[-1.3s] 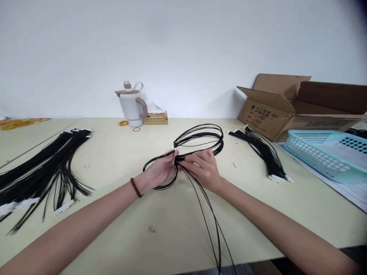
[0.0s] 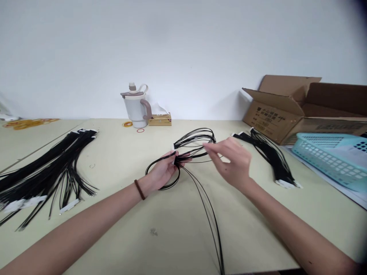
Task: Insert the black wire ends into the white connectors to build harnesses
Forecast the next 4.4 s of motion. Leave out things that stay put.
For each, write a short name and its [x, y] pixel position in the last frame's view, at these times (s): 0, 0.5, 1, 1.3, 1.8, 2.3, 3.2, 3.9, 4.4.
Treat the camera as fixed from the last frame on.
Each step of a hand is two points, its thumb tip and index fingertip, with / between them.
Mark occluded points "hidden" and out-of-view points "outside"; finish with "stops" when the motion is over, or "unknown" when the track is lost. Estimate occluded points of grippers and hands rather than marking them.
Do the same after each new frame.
left hand: [178, 153]/[179, 154] [181, 155]/[180, 157] [183, 157]/[182, 159] [186, 157]/[185, 163] [183, 157]/[183, 157] [180, 157]/[181, 157] [181, 156]/[181, 157] [174, 151]/[176, 152] [175, 151]/[176, 152]
right hand: [208, 150]/[203, 148] [197, 158]/[196, 159] [199, 155]/[197, 157] [194, 158]/[193, 160] [193, 160]/[187, 156] [188, 172]/[186, 173] [191, 165]/[182, 164] [194, 169]/[186, 168] [194, 161]/[186, 159]

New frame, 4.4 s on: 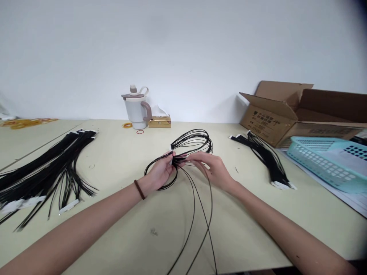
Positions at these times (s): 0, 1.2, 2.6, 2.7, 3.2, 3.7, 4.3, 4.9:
left hand: [175, 153]/[176, 154] [180, 154]/[183, 157] [183, 156]/[185, 162] [181, 154]/[181, 158] [176, 152]/[177, 155] [176, 152]/[175, 154] [174, 153]/[174, 153] [182, 156]/[181, 159]
right hand: [194, 162]/[186, 160] [194, 162]/[191, 164] [192, 160]/[192, 163] [197, 155]/[196, 155] [203, 157]/[197, 159] [192, 170]/[184, 168] [249, 130]/[239, 132] [196, 161]/[194, 160]

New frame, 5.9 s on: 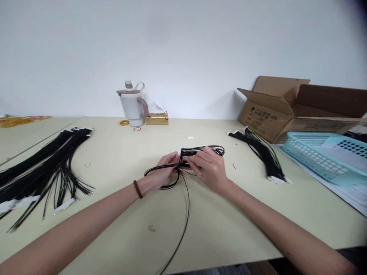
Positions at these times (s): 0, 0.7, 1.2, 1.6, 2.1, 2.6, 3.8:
black wire harness with white connectors: [185, 160] [174, 154] [178, 154] [180, 156] [180, 155] [181, 155] [183, 155]
left hand: [183, 155]/[184, 162] [169, 150]/[169, 150] [173, 150]/[175, 153] [176, 150]/[181, 153] [176, 151]/[180, 154] [177, 151]/[179, 158] [181, 154]/[186, 159]
right hand: [191, 160]/[189, 164] [195, 153]/[188, 148] [198, 151]/[194, 151] [191, 157]/[188, 157] [192, 157]/[190, 159] [192, 157]/[191, 160] [189, 158]/[191, 165]

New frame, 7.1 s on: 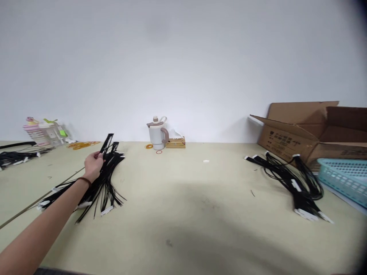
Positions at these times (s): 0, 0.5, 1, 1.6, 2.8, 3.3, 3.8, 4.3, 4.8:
black wire harness with white connectors: [95, 167] [88, 167] [83, 143] [198, 214] [198, 232] [198, 234] [197, 229] [190, 221] [188, 216]
left hand: [104, 153]/[107, 159] [105, 140]/[104, 145] [83, 96]/[105, 110] [202, 184]/[201, 189] [195, 181]/[195, 184] [194, 186]/[194, 185] [197, 181]/[197, 179] [193, 187]/[198, 182] [182, 167]/[192, 171]

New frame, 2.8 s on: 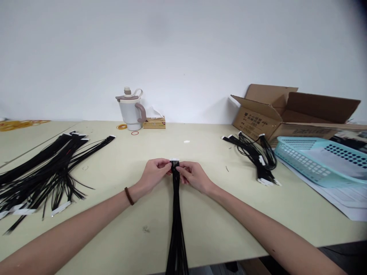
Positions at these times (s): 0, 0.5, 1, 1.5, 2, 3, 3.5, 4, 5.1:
black wire harness with white connectors: [177, 214] [176, 216] [175, 211] [168, 205] [166, 201] [154, 181] [156, 187] [175, 168] [178, 166]
left hand: [174, 164]/[175, 166] [174, 169]/[173, 167] [177, 164]/[177, 161] [172, 171]/[177, 164] [160, 150]/[171, 154] [144, 145]/[141, 126] [147, 133]/[146, 128] [170, 160]/[174, 155] [172, 165]/[172, 167]
right hand: [176, 168]/[177, 176] [178, 165]/[177, 174] [179, 169]/[178, 166] [183, 161]/[182, 160] [185, 159]/[183, 157] [183, 206]/[169, 196] [168, 211]/[154, 195] [175, 173]/[176, 177] [180, 167]/[179, 166]

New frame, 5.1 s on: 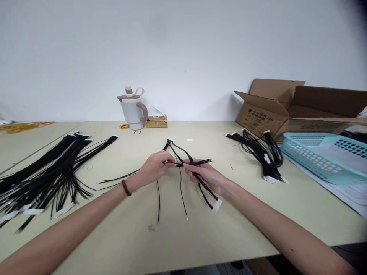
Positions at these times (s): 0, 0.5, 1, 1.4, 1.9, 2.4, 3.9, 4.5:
black wire harness with white connectors: [181, 165] [180, 167] [181, 166] [179, 169] [176, 171] [175, 177] [172, 171] [170, 170]
left hand: [176, 164]/[176, 167] [168, 154]/[167, 161] [180, 167]/[177, 176] [180, 167]/[179, 171] [174, 158]/[172, 160] [169, 153]/[166, 156] [163, 145]/[161, 149] [163, 145]/[161, 148]
right hand: [184, 166]/[182, 165] [184, 167]/[184, 168] [185, 166]/[182, 164] [182, 173]/[178, 169] [179, 182]/[175, 178] [177, 188]/[172, 182] [183, 176]/[180, 175] [184, 176]/[180, 173]

